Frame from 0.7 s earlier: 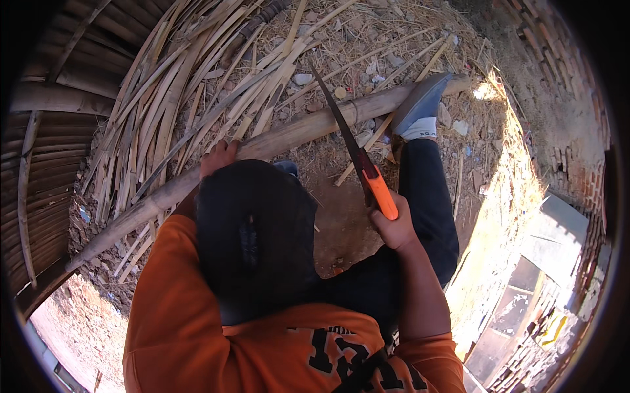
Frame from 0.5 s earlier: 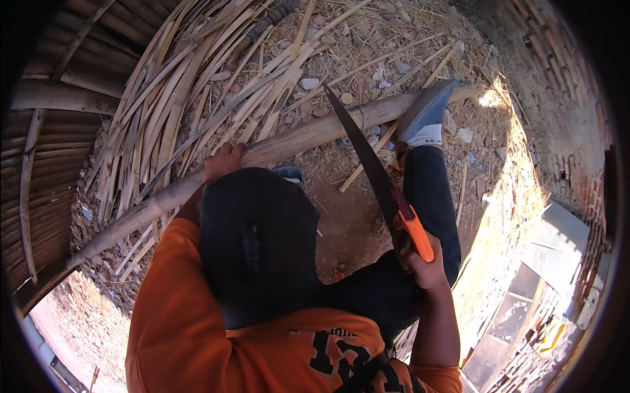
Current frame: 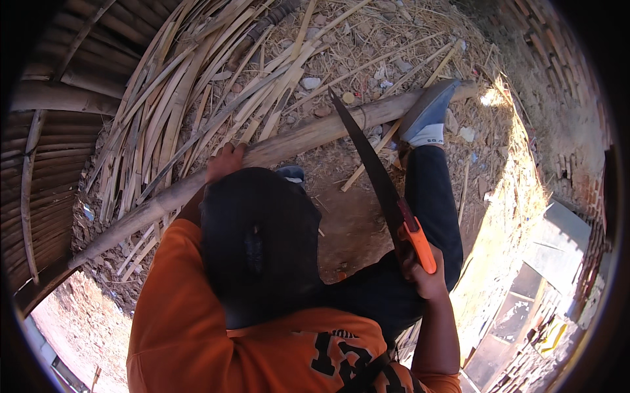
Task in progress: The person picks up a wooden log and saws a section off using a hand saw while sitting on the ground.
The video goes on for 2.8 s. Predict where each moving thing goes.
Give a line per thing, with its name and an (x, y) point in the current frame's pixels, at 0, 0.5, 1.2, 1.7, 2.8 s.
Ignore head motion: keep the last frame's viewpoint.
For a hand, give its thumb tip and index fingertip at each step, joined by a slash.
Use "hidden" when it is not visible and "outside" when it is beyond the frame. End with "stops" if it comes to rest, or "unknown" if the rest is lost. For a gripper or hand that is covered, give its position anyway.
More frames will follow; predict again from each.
right hand: (406, 257)/(408, 257) (408, 258)/(409, 255) (400, 243)/(401, 243) (401, 252)/(406, 252) (419, 277)/(426, 274)

